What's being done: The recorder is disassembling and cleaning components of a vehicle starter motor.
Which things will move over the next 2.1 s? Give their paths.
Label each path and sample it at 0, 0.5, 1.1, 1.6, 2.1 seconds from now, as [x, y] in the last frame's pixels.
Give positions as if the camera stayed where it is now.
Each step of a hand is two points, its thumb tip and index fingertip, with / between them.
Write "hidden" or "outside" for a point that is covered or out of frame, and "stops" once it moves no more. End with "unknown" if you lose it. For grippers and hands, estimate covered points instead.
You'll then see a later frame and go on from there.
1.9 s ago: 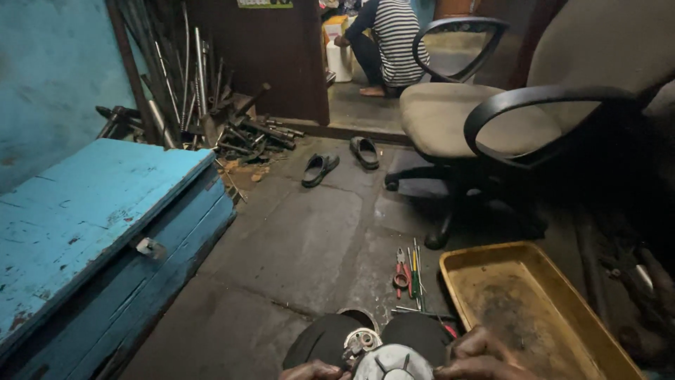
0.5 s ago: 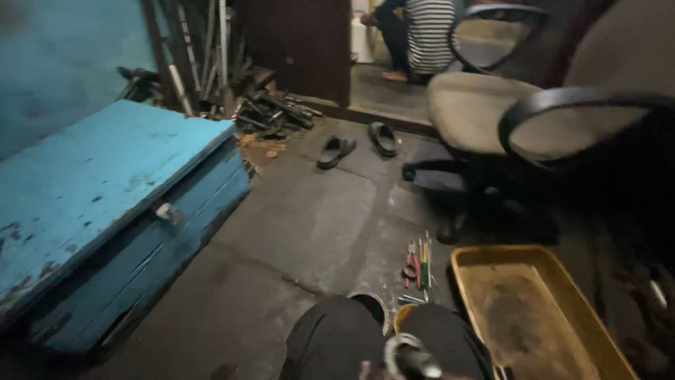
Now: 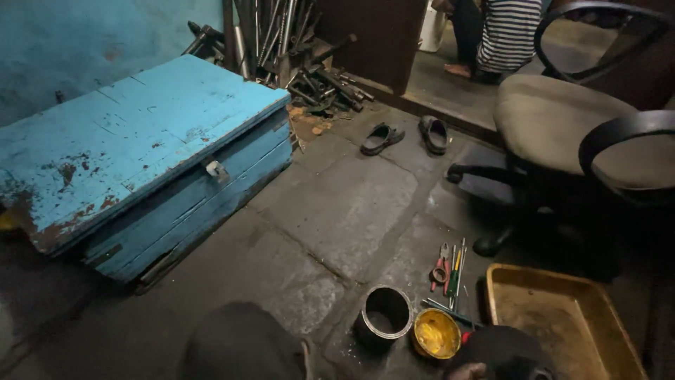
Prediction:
starter motor with silver end cap: hidden [415, 285] [411, 293] [399, 304] [397, 326]

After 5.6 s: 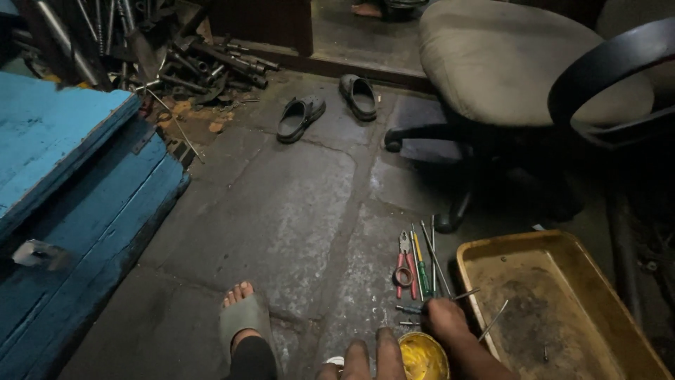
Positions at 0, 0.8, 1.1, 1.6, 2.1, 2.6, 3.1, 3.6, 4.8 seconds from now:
metal T-handle socket wrench: [443, 283] [439, 287] [453, 282] [525, 315] outside outside outside outside outside
right hand: [423, 321]/[431, 317] [430, 323]/[429, 315] [457, 296]/[462, 288] [550, 304]/[534, 266] outside outside outside outside outside

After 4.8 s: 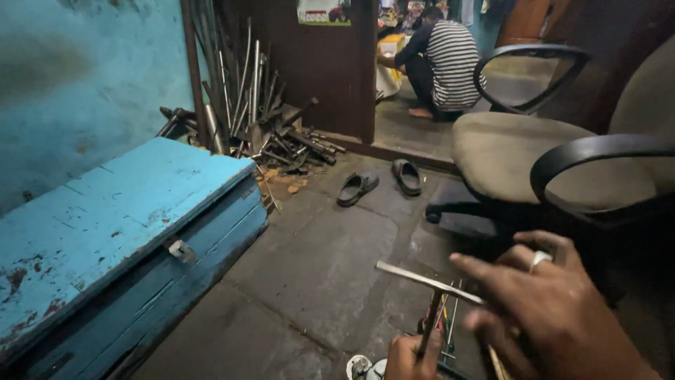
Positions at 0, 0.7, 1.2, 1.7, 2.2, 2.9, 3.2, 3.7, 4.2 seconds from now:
metal T-handle socket wrench: [431, 319] [438, 327] [434, 318] [443, 331] [446, 306] [443, 317] [446, 313] [437, 326] [438, 311]
left hand: [437, 328]/[441, 342] [447, 342]/[448, 352] [447, 334]/[442, 361] [451, 346]/[445, 361] [440, 325]/[428, 311] [430, 332]/[431, 323] [437, 332]/[437, 306] [417, 338]/[426, 325] [429, 335]/[426, 303]
right hand: [465, 307]/[459, 262] [444, 334]/[429, 269] [476, 311]/[431, 269] [446, 289]/[445, 282] [461, 296]/[444, 295] [447, 324]/[443, 306] [442, 317]/[431, 298] [430, 322]/[428, 310] [431, 329]/[416, 304]

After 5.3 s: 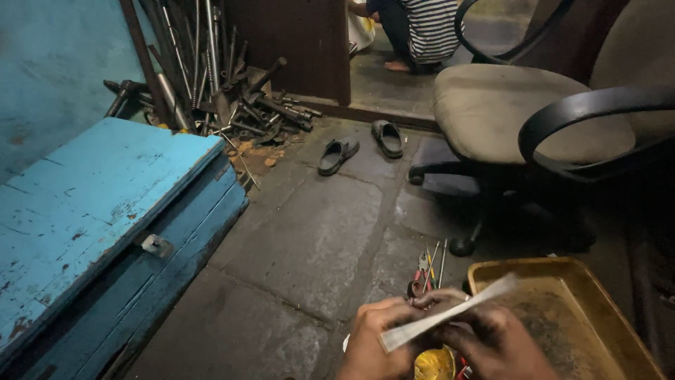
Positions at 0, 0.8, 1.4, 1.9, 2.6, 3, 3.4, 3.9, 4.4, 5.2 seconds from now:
starter motor with silver end cap: [357, 351] [357, 351] [357, 351] [357, 351] [357, 351] [357, 351] [357, 351] outside outside outside
metal T-handle socket wrench: [435, 325] [440, 311] [441, 314] [438, 315] [434, 318] [449, 347] [434, 325] [417, 299] [438, 321] [425, 327]
left hand: [432, 335]/[429, 321] [429, 337]/[429, 318] [423, 338]/[430, 326] [434, 338]/[433, 328] [412, 341]/[419, 328] [407, 345]/[422, 314] [406, 339]/[412, 332] [404, 328]/[405, 316] [426, 365]/[425, 347] [411, 358]/[415, 344]
right hand: [439, 339]/[423, 324] [434, 331]/[432, 305] [429, 336]/[428, 315] [428, 339]/[424, 319] [433, 331]/[426, 315] [449, 339]/[441, 331] outside/[447, 367] [422, 321]/[421, 299] [435, 345]/[422, 326] [425, 350]/[423, 335]

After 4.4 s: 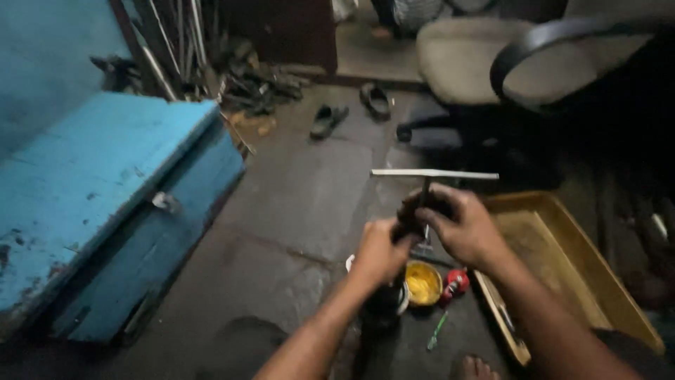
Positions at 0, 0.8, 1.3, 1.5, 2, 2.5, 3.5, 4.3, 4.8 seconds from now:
metal T-handle socket wrench: [422, 203] [413, 216] [415, 213] [412, 221] [414, 224] [412, 222] [417, 236] stops
left hand: [415, 240]/[413, 229] [404, 243]/[407, 234] [408, 255]/[407, 245] [406, 261]/[405, 250] [409, 261]/[410, 250] [407, 264]/[407, 253] [390, 262]/[403, 246] [408, 265]/[409, 253] [409, 264]/[412, 253]
right hand: [419, 215]/[409, 203] [414, 227]/[411, 218] [415, 231]/[405, 224] [411, 233]/[410, 228] [418, 237]/[404, 230] [416, 236]/[412, 229] [416, 236]/[406, 225] [473, 196]/[421, 192] [425, 211]/[420, 219]

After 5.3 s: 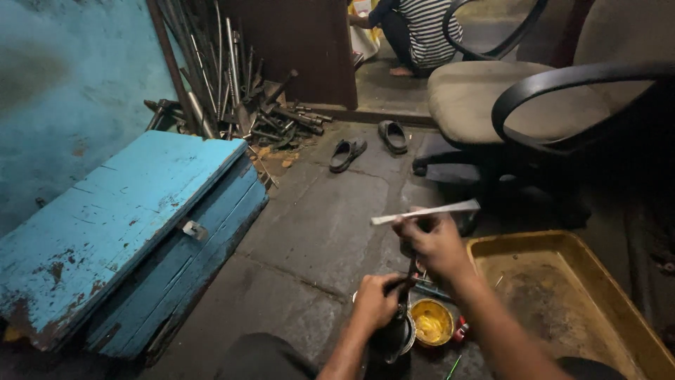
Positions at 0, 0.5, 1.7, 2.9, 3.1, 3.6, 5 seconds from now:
right hand: [403, 223]/[401, 229] [437, 212]/[411, 230] [428, 210]/[413, 223] [438, 212]/[413, 235] [406, 226]/[407, 236] [420, 221]/[407, 238] [421, 223]/[416, 244]

